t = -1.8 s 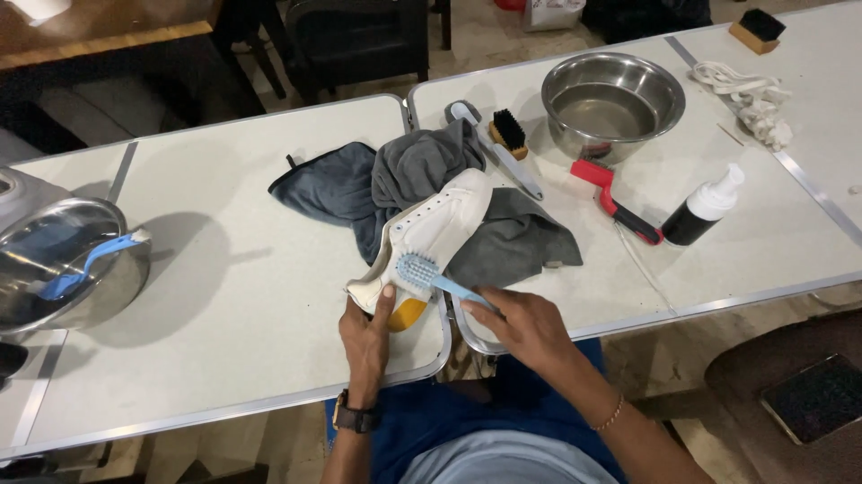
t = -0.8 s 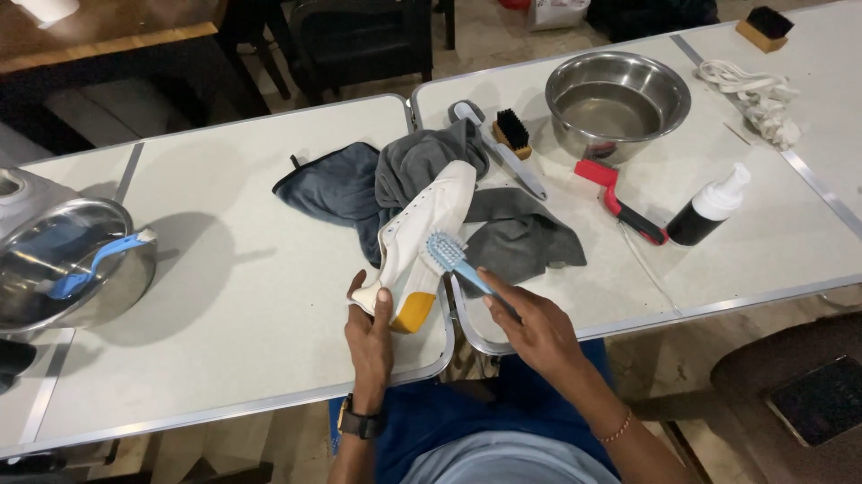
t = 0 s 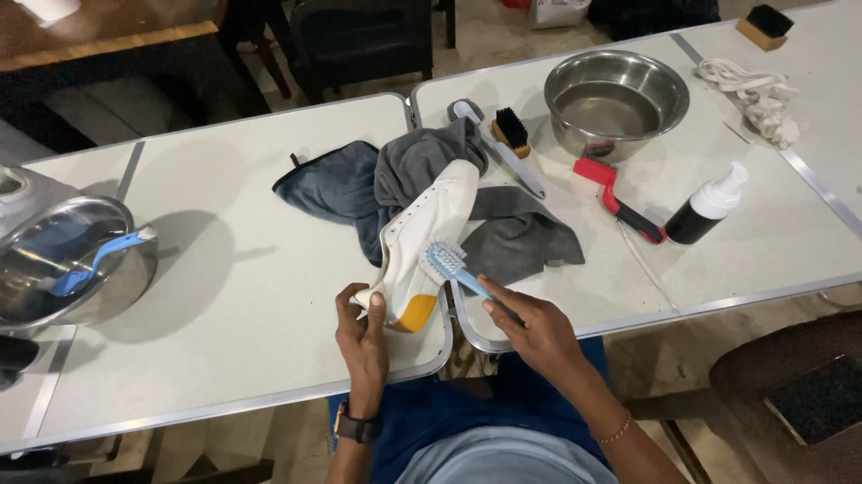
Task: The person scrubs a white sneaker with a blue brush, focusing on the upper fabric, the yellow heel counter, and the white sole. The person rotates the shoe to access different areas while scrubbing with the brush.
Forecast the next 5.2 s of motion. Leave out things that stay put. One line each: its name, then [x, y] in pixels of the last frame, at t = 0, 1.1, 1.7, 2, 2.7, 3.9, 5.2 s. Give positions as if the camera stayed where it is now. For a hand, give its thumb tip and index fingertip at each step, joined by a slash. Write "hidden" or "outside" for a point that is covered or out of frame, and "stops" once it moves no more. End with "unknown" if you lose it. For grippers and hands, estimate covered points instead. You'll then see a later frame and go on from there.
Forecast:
white sneaker with yellow heel: [419, 246] [413, 250] [410, 254] [402, 261] [400, 255] [414, 245] [410, 244]
light blue scrub brush: [473, 284] [478, 295] [480, 297] [474, 310] [478, 307] [470, 319] [466, 289]
left hand: [374, 297]/[366, 287] [403, 321]/[396, 308] [411, 331]/[403, 314] [416, 329]/[409, 327] [410, 310]/[404, 298] [434, 299]/[440, 289] [435, 298]/[441, 284]
right hand: [488, 312]/[482, 279] [493, 324]/[488, 289] [492, 324]/[489, 293] [489, 338]/[484, 303] [498, 342]/[490, 305] [485, 356]/[480, 315] [485, 320]/[474, 283]

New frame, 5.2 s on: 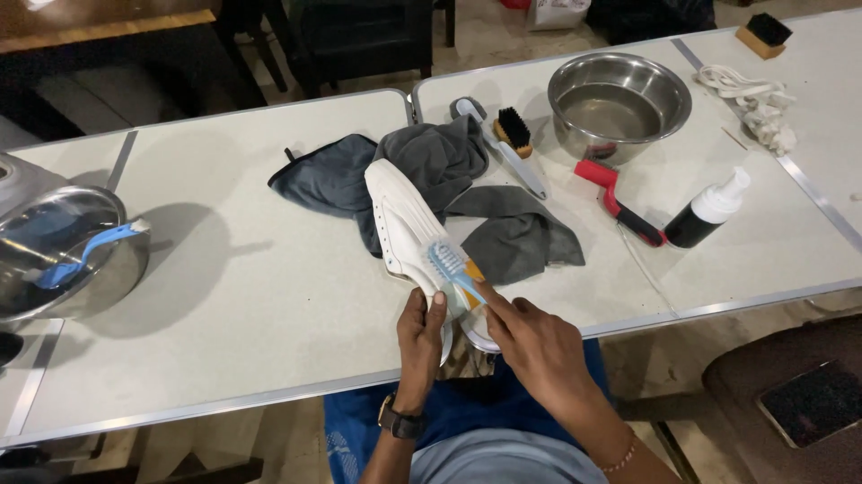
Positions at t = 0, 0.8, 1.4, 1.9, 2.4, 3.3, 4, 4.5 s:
light blue scrub brush: [471, 288] [446, 249] [442, 237] [455, 251] [465, 252] [463, 239] [467, 251] [467, 248]
right hand: [490, 320]/[479, 282] [457, 273]/[450, 240] [453, 257]/[446, 228] [463, 272]/[456, 248] [474, 270]/[468, 247] [472, 264]/[465, 235] [480, 282]/[473, 251] [478, 274]/[473, 244]

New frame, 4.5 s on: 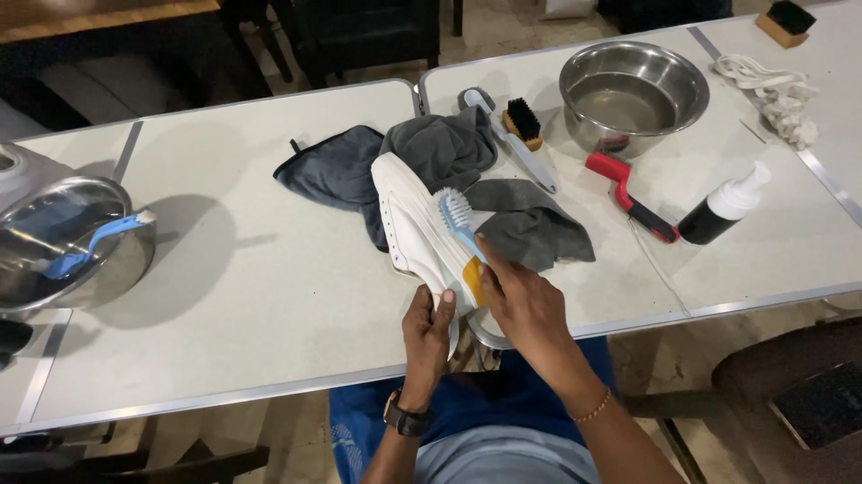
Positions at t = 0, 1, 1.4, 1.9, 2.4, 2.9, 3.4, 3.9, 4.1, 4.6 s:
white sneaker with yellow heel: [424, 237] [452, 232] [455, 230] [436, 223] [442, 216] [442, 212] [439, 213] [438, 216] stops
light blue scrub brush: [473, 245] [497, 237] [492, 241] [494, 224] [524, 205] [526, 208] [528, 208] [538, 211] [537, 219] [519, 230]
left hand: [446, 283]/[457, 287] [444, 272]/[452, 259] [413, 253]/[414, 242] [387, 238]/[391, 241] [376, 205]/[380, 233] [380, 209]/[381, 216] [391, 236]/[341, 217] [398, 247]/[346, 214] [402, 248]/[349, 213] [405, 251]/[363, 214]
right hand: [483, 271]/[478, 240] [509, 263]/[501, 228] [504, 266]/[494, 235] [499, 243]/[495, 224] [531, 229]/[528, 207] [533, 231]/[531, 208] [534, 230]/[535, 208] [545, 227]/[543, 210] [545, 239]/[543, 220] [529, 252]/[527, 236]

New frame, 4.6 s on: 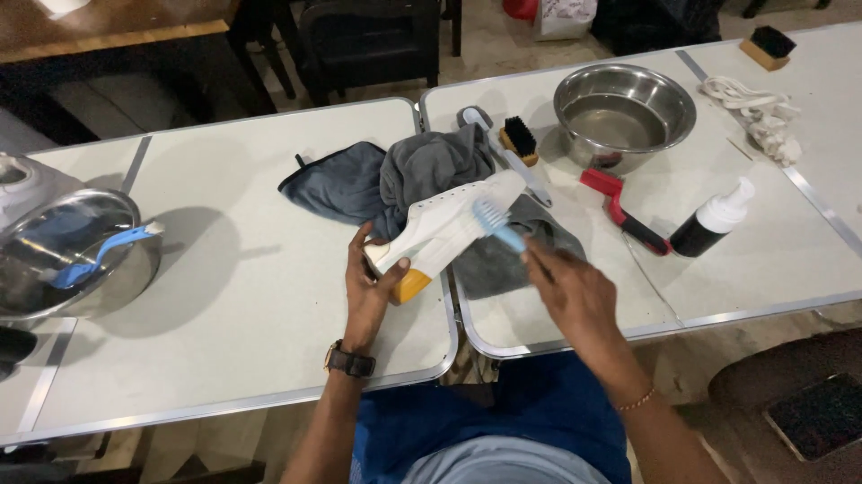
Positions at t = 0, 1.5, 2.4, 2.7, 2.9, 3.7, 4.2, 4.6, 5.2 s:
white sneaker with yellow heel: [442, 233] [462, 248] [467, 250] stops
light blue scrub brush: [517, 242] [561, 235] [562, 235] [562, 235] [564, 233] [555, 246] [571, 233] stops
left hand: [408, 261]/[367, 226] [431, 280]/[401, 241] [431, 290]/[409, 252] [442, 293]/[425, 260] [447, 297]/[434, 263] [430, 300]/[423, 259] stops
right hand: [527, 263]/[526, 248] [570, 248]/[570, 236] [567, 247]/[570, 235] [569, 252]/[570, 236] [570, 247]/[572, 232] [561, 261]/[562, 248] [576, 245]/[582, 235] stops

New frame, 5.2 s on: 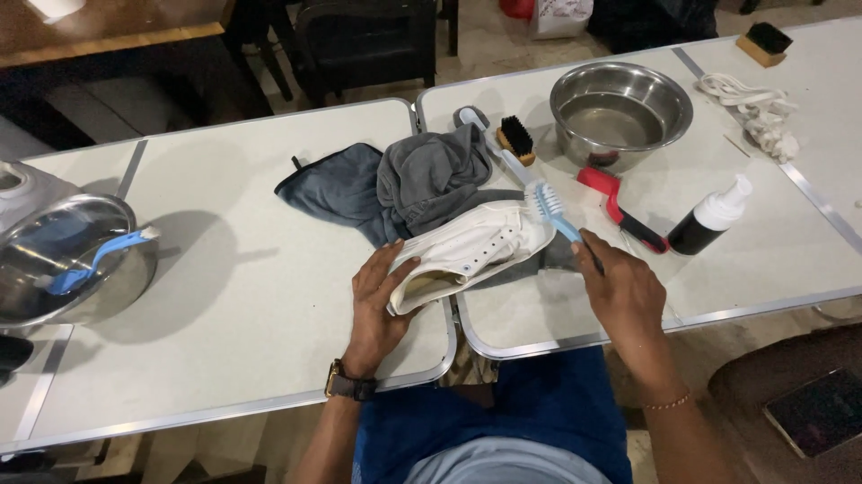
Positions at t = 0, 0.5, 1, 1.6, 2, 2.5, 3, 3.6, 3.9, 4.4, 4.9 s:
white sneaker with yellow heel: [466, 250] [465, 250] [464, 247] [463, 247] [462, 251] [464, 261] [461, 263] [464, 270] [462, 267] [463, 270] [462, 263]
light blue scrub brush: [571, 234] [558, 241] [556, 239] [557, 257] [565, 250] [567, 250] [553, 264] [558, 262] [562, 257] [558, 263] [571, 245]
left hand: [429, 302]/[421, 258] [429, 302]/[421, 258] [427, 301]/[413, 251] [429, 300]/[411, 252] [425, 301]/[420, 269] [409, 325]/[429, 288] [444, 335]/[418, 283] [427, 329]/[367, 280] [434, 321]/[378, 274] [435, 324]/[370, 269] [427, 322]/[369, 266]
right hand: [575, 246]/[581, 236] [561, 255]/[563, 243] [560, 251]/[564, 241] [567, 272]/[573, 258] [570, 267]/[573, 251] [574, 269]/[579, 253] [552, 282]/[554, 263] [559, 283]/[562, 255] [572, 271]/[570, 260] [567, 275]/[564, 279] [575, 259]/[582, 248]

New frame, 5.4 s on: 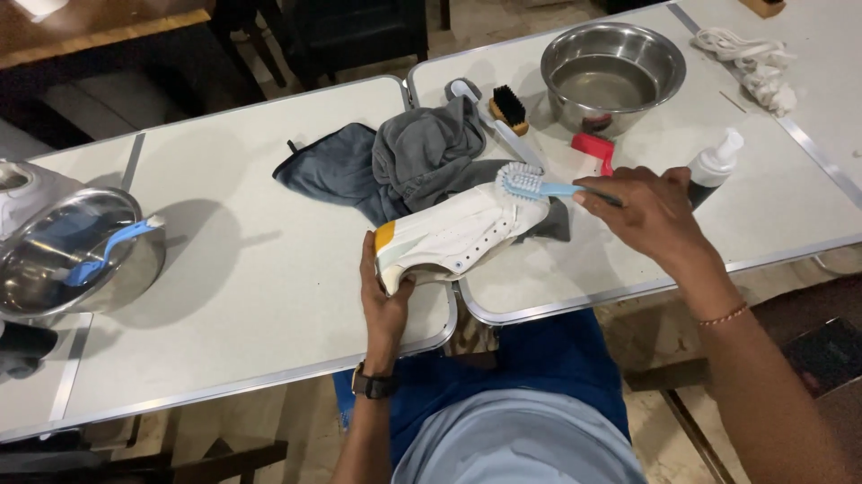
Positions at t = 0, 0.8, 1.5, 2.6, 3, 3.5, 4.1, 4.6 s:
light blue scrub brush: [563, 190] [559, 187] [513, 217] [531, 200] [473, 222] [468, 225] [476, 226] [492, 222]
right hand: [583, 200]/[578, 191] [568, 191]/[576, 189] [520, 226]/[526, 216] [533, 210]/[547, 205] [475, 229]/[485, 226] [467, 235]/[482, 228] [476, 236]/[492, 229] [494, 230]/[506, 225]

